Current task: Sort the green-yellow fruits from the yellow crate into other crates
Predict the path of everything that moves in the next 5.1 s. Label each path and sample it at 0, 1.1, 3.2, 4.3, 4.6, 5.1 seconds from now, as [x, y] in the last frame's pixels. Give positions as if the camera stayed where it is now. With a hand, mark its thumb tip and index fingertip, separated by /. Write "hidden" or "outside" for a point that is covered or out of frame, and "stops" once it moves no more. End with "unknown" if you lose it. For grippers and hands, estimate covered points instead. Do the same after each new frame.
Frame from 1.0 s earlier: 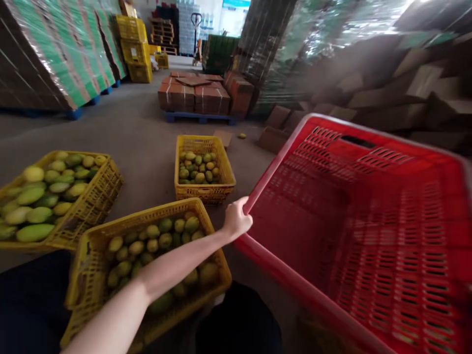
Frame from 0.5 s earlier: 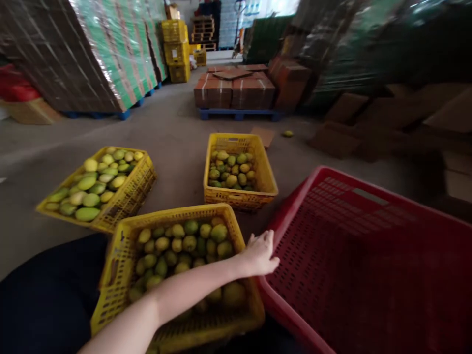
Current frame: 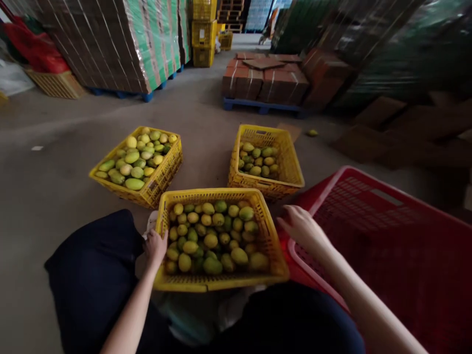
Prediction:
yellow crate of fruit: [218, 239] [212, 230] stops
smooth yellow fruit: hidden hidden [286, 225] [236, 225] [228, 216] [231, 214]
oval green-yellow fruit: hidden hidden hidden [195, 216] [195, 202] [202, 203]
left hand: [164, 229]/[155, 230] [166, 205]/[161, 205] [191, 209]/[190, 207] [202, 194]/[204, 203] [190, 190]/[200, 188] [198, 194]/[206, 200]
right hand: [281, 217]/[283, 209] [267, 231]/[269, 227] [297, 215]/[285, 214] [244, 201]/[230, 209] [235, 207]/[230, 205] [238, 207]/[234, 207]

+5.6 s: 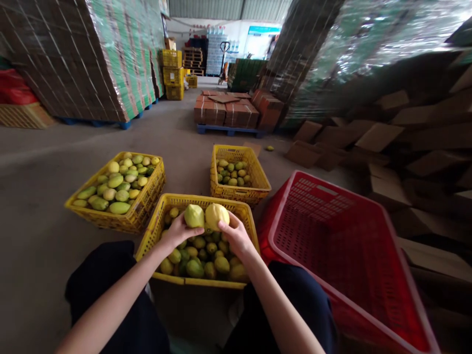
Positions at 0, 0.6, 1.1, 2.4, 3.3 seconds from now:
smooth yellow fruit: [217, 216] [219, 218] [220, 225] stops
oval green-yellow fruit: [194, 216] [197, 219] [188, 222] [206, 230] [198, 220]
left hand: [204, 228]/[198, 212] [205, 233]/[197, 210] [188, 204]/[195, 206] [216, 241]/[205, 222] [195, 211]/[200, 201]
right hand: [217, 222]/[218, 210] [213, 227]/[226, 212] [223, 212]/[216, 215] [222, 212]/[218, 215] [226, 211]/[219, 218]

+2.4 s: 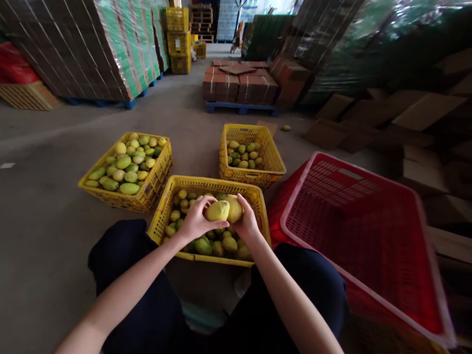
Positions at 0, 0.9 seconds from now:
oval green-yellow fruit: [218, 211] [209, 202]
left hand: [228, 223]/[216, 204] [205, 192]/[210, 182]

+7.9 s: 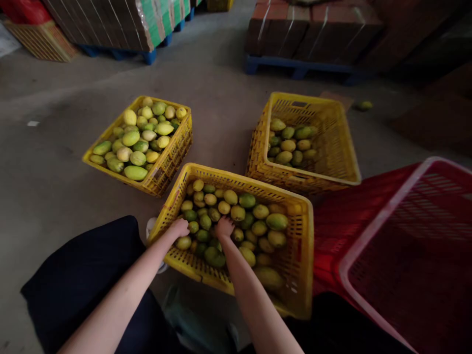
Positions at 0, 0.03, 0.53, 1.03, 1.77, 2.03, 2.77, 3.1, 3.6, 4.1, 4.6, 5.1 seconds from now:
large ridged green-yellow fruit: hidden hidden hidden [214, 242] [143, 202] [156, 213] [153, 211] [163, 218] [161, 220] [187, 240] [199, 240] [217, 308]
smooth pale yellow-green fruit: hidden hidden hidden hidden hidden hidden hidden hidden [228, 204] [236, 200] [272, 255] [269, 280]
left hand: [187, 231]/[187, 231] [187, 231]/[187, 231] [195, 228]/[192, 231] [205, 229]/[219, 227] [130, 185]/[150, 174] [150, 198]/[165, 193] [147, 195]/[161, 187] [158, 200]/[175, 193] [159, 197]/[176, 192] [184, 210]/[205, 209] [184, 206]/[204, 217] [191, 317]/[247, 287]
right hand: [218, 225]/[220, 219] [218, 225]/[220, 219] [218, 225]/[225, 222] [207, 272]/[225, 244] [281, 241]/[280, 231] [267, 231]/[272, 221] [259, 216]/[267, 205] [228, 199]/[229, 192] [224, 205]/[225, 198] [238, 201]/[240, 200] [266, 286]/[274, 239] [250, 280]/[293, 281]

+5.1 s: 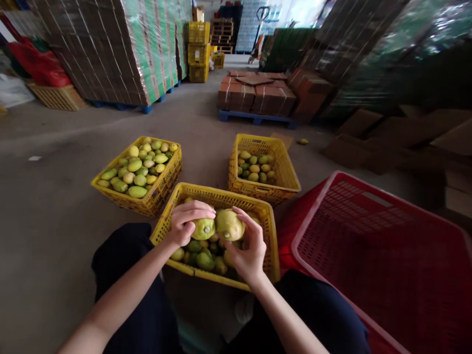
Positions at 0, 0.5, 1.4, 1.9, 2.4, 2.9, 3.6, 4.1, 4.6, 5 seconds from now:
large ridged green-yellow fruit: [203, 225] [200, 223] [199, 210] [201, 209] [202, 209] [206, 215] [201, 233] [204, 217] [204, 214] [209, 222]
smooth pale yellow-green fruit: [230, 225] [228, 223] [232, 224] [237, 224] [239, 227] [239, 232] [238, 243] [236, 227] [234, 227] [224, 215]
left hand: [191, 225]/[216, 219] [191, 205]/[209, 211] [195, 193]/[203, 196] [195, 194]/[200, 196] [195, 194]/[200, 195] [201, 200]/[212, 200] [204, 212]/[211, 225] [202, 200]/[209, 199] [198, 206]/[205, 202] [205, 207]/[214, 203]
right hand: [223, 233]/[237, 216] [217, 233]/[234, 211] [232, 210]/[230, 212] [241, 208]/[237, 212] [243, 211]/[241, 215] unknown

